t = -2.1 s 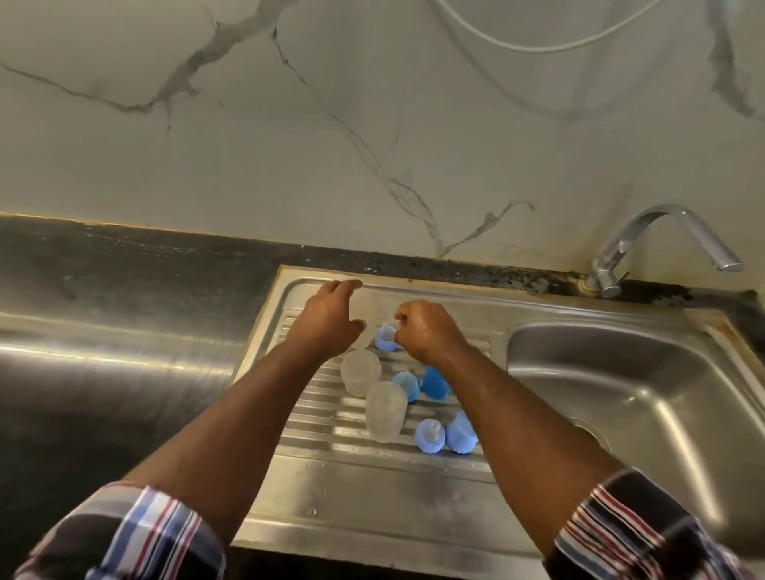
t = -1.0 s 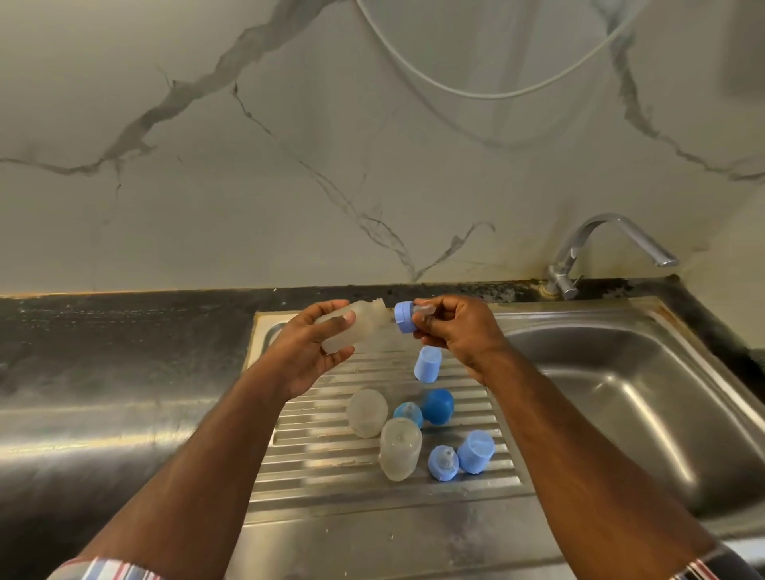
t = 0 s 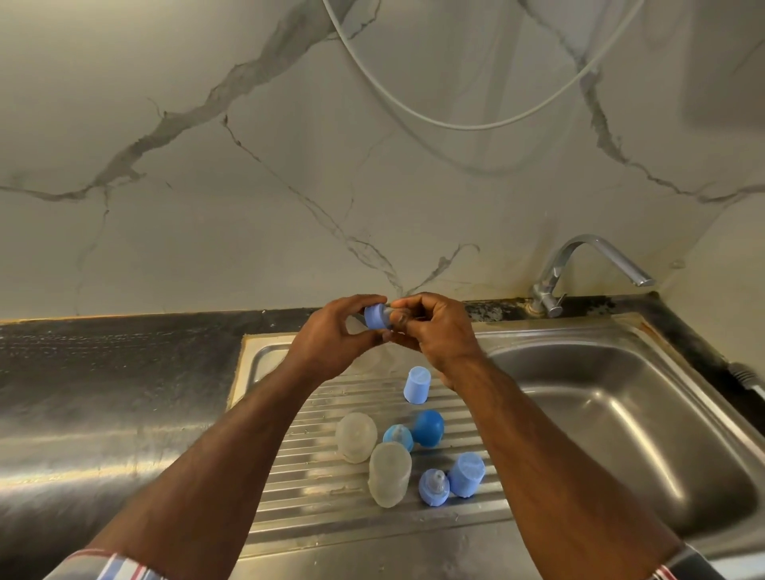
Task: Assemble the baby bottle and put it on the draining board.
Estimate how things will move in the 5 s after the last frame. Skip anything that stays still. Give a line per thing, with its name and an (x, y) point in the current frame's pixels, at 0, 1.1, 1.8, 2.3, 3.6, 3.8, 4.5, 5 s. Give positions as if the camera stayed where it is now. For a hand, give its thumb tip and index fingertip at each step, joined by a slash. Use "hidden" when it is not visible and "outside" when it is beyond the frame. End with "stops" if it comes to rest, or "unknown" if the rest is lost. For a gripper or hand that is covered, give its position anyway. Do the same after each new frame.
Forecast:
clear baby bottle body: (356, 323) (364, 324) (361, 332) (359, 331) (340, 348) (343, 350) (354, 351) (334, 368)
light blue nipple ring: (378, 317) (405, 316) (401, 328) (398, 327) (373, 348) (379, 348) (385, 347) (350, 354)
light blue bottle cap: (417, 385) (417, 385) (417, 385) (417, 385) (410, 345) (406, 341) (408, 343) (365, 335)
left hand: (391, 330)/(382, 298) (373, 323)/(368, 306) (372, 336)/(364, 314) (371, 334)/(362, 313) (351, 358)/(338, 328) (353, 357)/(344, 332) (367, 370)/(357, 325) (352, 383)/(336, 352)
right hand: (391, 316)/(392, 309) (403, 336)/(403, 300) (401, 306)/(398, 319) (388, 328)/(387, 308) (415, 355)/(421, 331) (412, 354)/(413, 324) (412, 351)/(408, 328) (368, 346)/(367, 314)

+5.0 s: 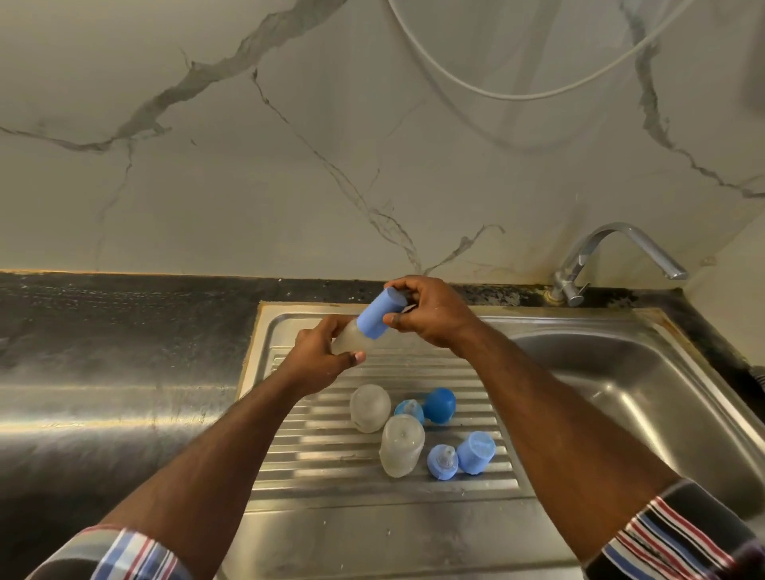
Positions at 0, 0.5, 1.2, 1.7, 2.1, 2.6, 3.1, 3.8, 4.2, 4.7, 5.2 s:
clear baby bottle body: (350, 340) (338, 362) stops
light blue nipple ring: (368, 326) (338, 348) stops
light blue bottle cap: (385, 309) (339, 328) stops
short clear baby bottle body: (369, 408) (369, 408) (369, 408) (369, 408) (379, 397) (398, 343) (429, 335) (427, 339) (427, 339) (425, 342) (422, 344)
turquoise nipple ring: (409, 410) (409, 410) (409, 410) (409, 410) (409, 410) (443, 357) (467, 324) (459, 327) (464, 332) (456, 333) (457, 340)
left hand: (368, 355)/(353, 324) (345, 367)/(331, 337) (345, 381)/(332, 338) (344, 408)/(352, 375) (385, 418)/(386, 364) (397, 353)/(396, 318) (441, 351)/(422, 322) (441, 355)/(431, 324) (440, 357)/(430, 317) (439, 359)/(430, 319) (430, 363)/(423, 317)
right hand: (387, 320)/(388, 288) (367, 346)/(370, 330) (363, 367)/(367, 349) (404, 374)/(396, 361) (429, 409)/(416, 382) (456, 340)/(452, 340) (468, 346)/(461, 307) (467, 348)/(448, 314) (448, 317)/(454, 324) (447, 312)/(457, 330) (446, 339)/(445, 322)

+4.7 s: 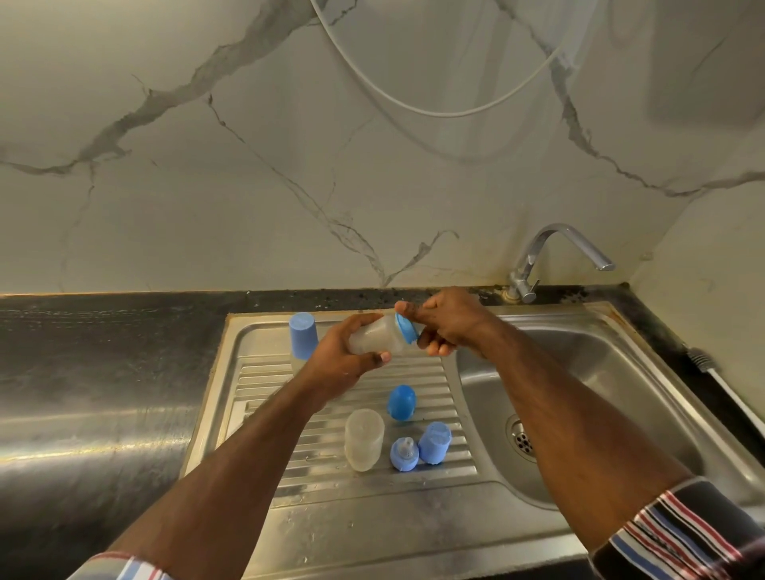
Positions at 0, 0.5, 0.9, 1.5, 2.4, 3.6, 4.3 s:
short clear baby bottle body: (375, 337) (376, 340) (368, 340) (358, 349) (372, 342) (349, 363) (354, 366)
turquoise nipple ring: (406, 328) (407, 335) (392, 324) (383, 336) (397, 331) (349, 345) (357, 350)
dark blue domed cap: (402, 403) (402, 403) (402, 403) (415, 350) (411, 324) (352, 331) (359, 336)
left hand: (391, 353)/(381, 316) (385, 358)/(377, 315) (379, 357)/(363, 317) (372, 364)/(356, 335) (387, 357)/(374, 325) (333, 387)/(339, 377) (386, 388)/(374, 384)
right hand: (396, 308)/(409, 326) (396, 334)/(398, 319) (388, 334)/(392, 319) (412, 357)/(414, 335) (409, 327)/(409, 314) (344, 358)/(351, 315) (386, 363)/(378, 338)

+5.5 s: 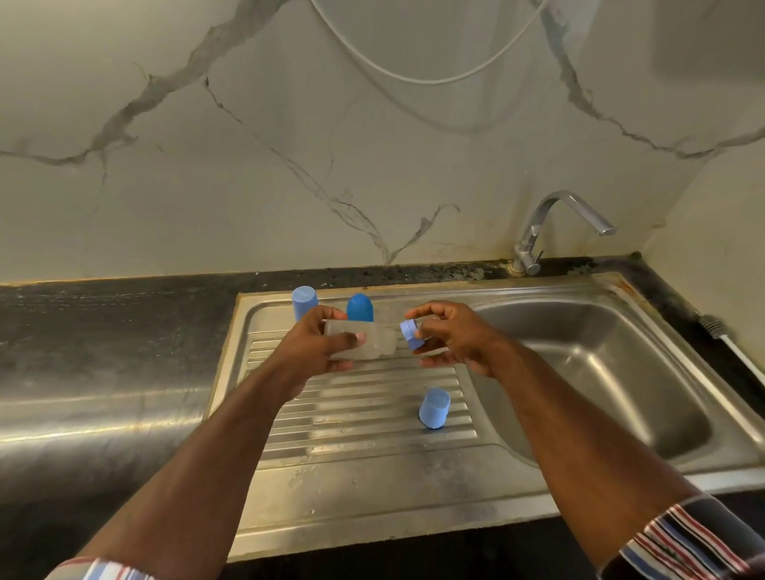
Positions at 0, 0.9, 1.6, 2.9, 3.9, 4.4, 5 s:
clear baby bottle body: (359, 340) (368, 346) (369, 343) (375, 349) (369, 368) (373, 365) (383, 365)
light blue nipple ring: (412, 334) (403, 334) (402, 333) (405, 345) (392, 358) (396, 355) (402, 348)
light blue bottle cap: (435, 408) (435, 408) (435, 408) (435, 408) (437, 364) (415, 345) (417, 332)
left hand: (363, 337)/(347, 323) (379, 364)/(370, 330) (381, 363)/(373, 328) (381, 371)/(375, 329) (377, 387)/(373, 359) (380, 384)/(380, 351) (392, 380)/(385, 350)
right hand: (410, 333)/(407, 323) (408, 355)/(400, 322) (394, 322)/(401, 323) (390, 331)/(401, 338) (441, 366)/(441, 349) (429, 358)/(420, 331) (418, 345)/(422, 311)

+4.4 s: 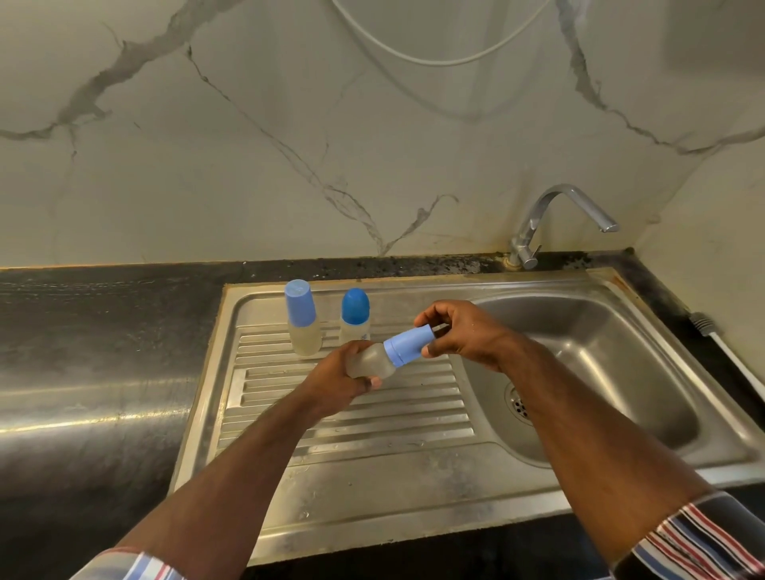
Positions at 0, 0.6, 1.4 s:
clear baby bottle body: (369, 362) (380, 363) (402, 332)
light blue nipple ring: (393, 353) (400, 346) (407, 313)
light blue bottle cap: (414, 342) (415, 329) (411, 295)
left hand: (377, 382)/(377, 348) (390, 379)/(382, 347) (367, 378)/(358, 345)
right hand: (428, 356)/(419, 328) (418, 344)/(422, 307) (397, 321)/(417, 287)

